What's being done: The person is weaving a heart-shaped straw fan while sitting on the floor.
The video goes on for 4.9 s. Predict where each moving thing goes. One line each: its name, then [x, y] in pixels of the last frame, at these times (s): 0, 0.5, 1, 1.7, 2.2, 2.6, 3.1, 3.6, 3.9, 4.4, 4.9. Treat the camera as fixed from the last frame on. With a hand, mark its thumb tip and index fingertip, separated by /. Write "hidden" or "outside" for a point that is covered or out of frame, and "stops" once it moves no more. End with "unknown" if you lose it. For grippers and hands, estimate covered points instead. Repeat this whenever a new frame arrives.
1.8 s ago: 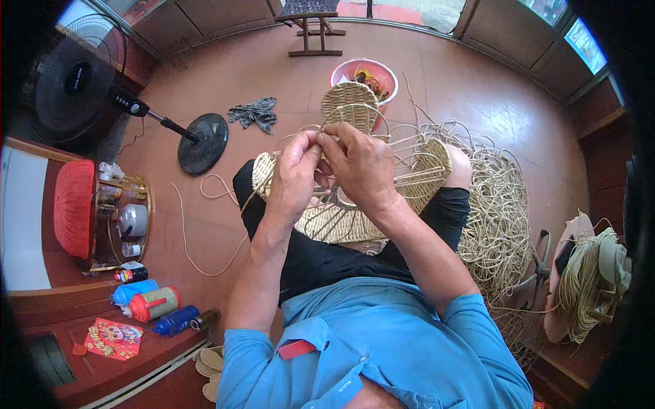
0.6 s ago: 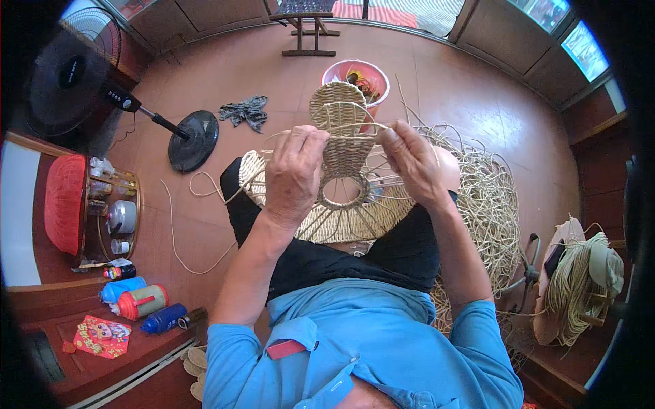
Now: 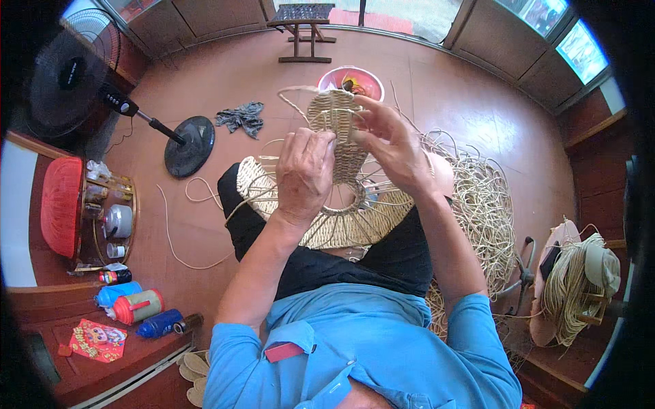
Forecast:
long straw weaving cord: [297, 104] [311, 98] [309, 99] [335, 113] [359, 127] [378, 127] [413, 133] [467, 195] [472, 207] [470, 224] [410, 214]
left hand: [332, 143]/[331, 137] [330, 148]/[330, 140] [336, 150]/[340, 136] [362, 157]/[363, 135] [357, 148]/[360, 136] [369, 149]/[371, 136] [363, 150]/[365, 141] [367, 145]/[372, 139] stops
right hand: [356, 130]/[358, 98] [339, 137]/[339, 109] [350, 133]/[358, 112] [370, 138]/[366, 117] [382, 130]/[370, 118] [401, 128]/[392, 113] [468, 139]/[470, 134] [559, 247]/[555, 246] [566, 293]/[562, 291] [557, 301]/[556, 297] [518, 244]/[521, 238]

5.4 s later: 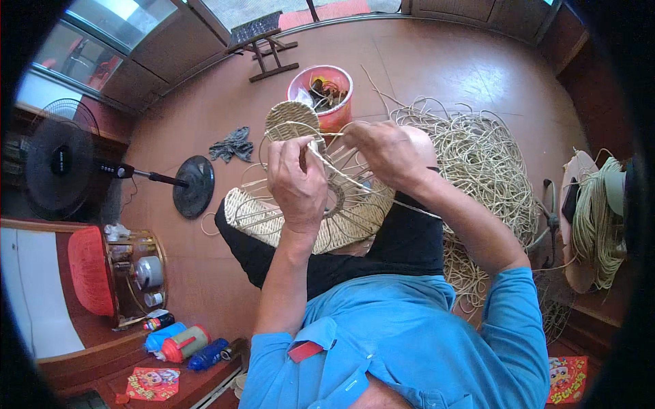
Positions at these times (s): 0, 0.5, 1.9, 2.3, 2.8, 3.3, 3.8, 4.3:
long straw weaving cord: [360, 186] [381, 174] [359, 119] [360, 119] [391, 111] [463, 151] [344, 156] [432, 130]
left hand: [309, 151]/[309, 142] [313, 138]/[309, 140] [323, 152]/[315, 147] [325, 149]/[318, 143] [340, 141]/[334, 136] [321, 146]/[316, 142] [311, 149]/[307, 145] [319, 142]/[315, 142]
right hand: [351, 141]/[346, 138] [445, 187]/[435, 180] [325, 134]/[315, 113] [335, 127]/[322, 115] [455, 110]/[449, 103] [574, 175]/[573, 176] [350, 141]/[338, 124] [558, 146]/[555, 147]

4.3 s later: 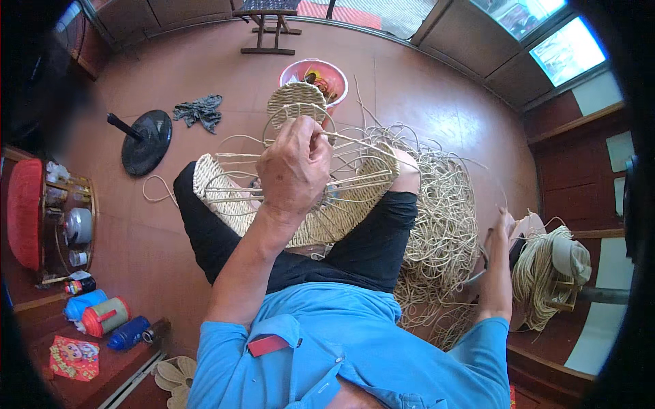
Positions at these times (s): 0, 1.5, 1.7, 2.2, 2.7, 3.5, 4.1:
long straw weaving cord: [394, 157] [354, 139] [356, 140] [356, 145] [348, 132] [324, 114] [320, 103]
left hand: [318, 137]/[314, 135] [289, 126]/[296, 99] [298, 133]/[317, 95] [295, 145]/[313, 112] [296, 145]/[290, 134] [326, 86]/[329, 83] [317, 85]/[322, 76]
right hand: [493, 197]/[490, 197] [301, 159]/[306, 131] [303, 154]/[302, 131] [306, 156]/[304, 139] [311, 155]/[319, 135] [284, 182]/[291, 131] [283, 182]/[293, 131]

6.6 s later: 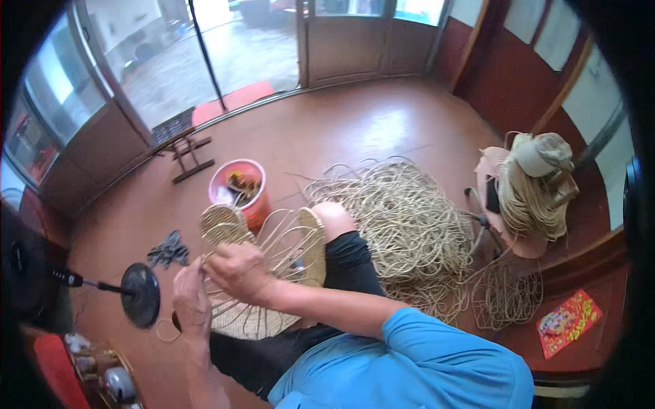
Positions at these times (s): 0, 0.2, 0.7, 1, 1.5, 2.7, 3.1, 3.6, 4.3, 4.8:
woven straw piece on a wire frame: [256, 280] [268, 272] [270, 270] [269, 274] [270, 272] [264, 282] [270, 277] [268, 280] [265, 283] [261, 285]
long straw weaving cord: [205, 260] [196, 263] [189, 291] [205, 282] [209, 262] [251, 269] [351, 226] [347, 232] [271, 244] [256, 230]
left hand: [208, 274]/[206, 254] [162, 288]/[164, 276] [133, 337]/[131, 332] [197, 285]/[192, 271] [207, 260]/[209, 246] [223, 260]/[223, 260] [221, 250]/[230, 247] [219, 247]/[231, 246] [218, 254]/[230, 250] [217, 254]/[229, 248]
right hand: [217, 265]/[225, 266] [217, 262]/[227, 263] [211, 264]/[223, 264] [212, 263]/[223, 264] [219, 262]/[222, 256] [295, 311]/[301, 299] [502, 178]/[501, 178] [507, 176]/[510, 185] [271, 283]/[256, 256] [237, 259]/[230, 243]

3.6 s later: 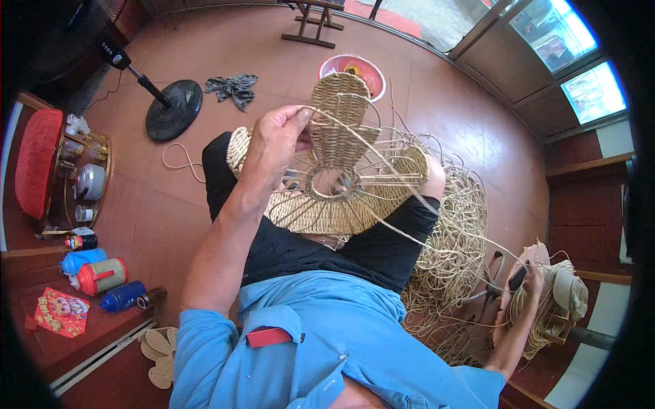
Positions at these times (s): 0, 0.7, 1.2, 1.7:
long straw weaving cord: [409, 188] [365, 145] [369, 123] [372, 126]
right hand: [534, 262]/[530, 271] [341, 181]/[343, 146] [330, 134]/[335, 114] [316, 123]/[322, 118]

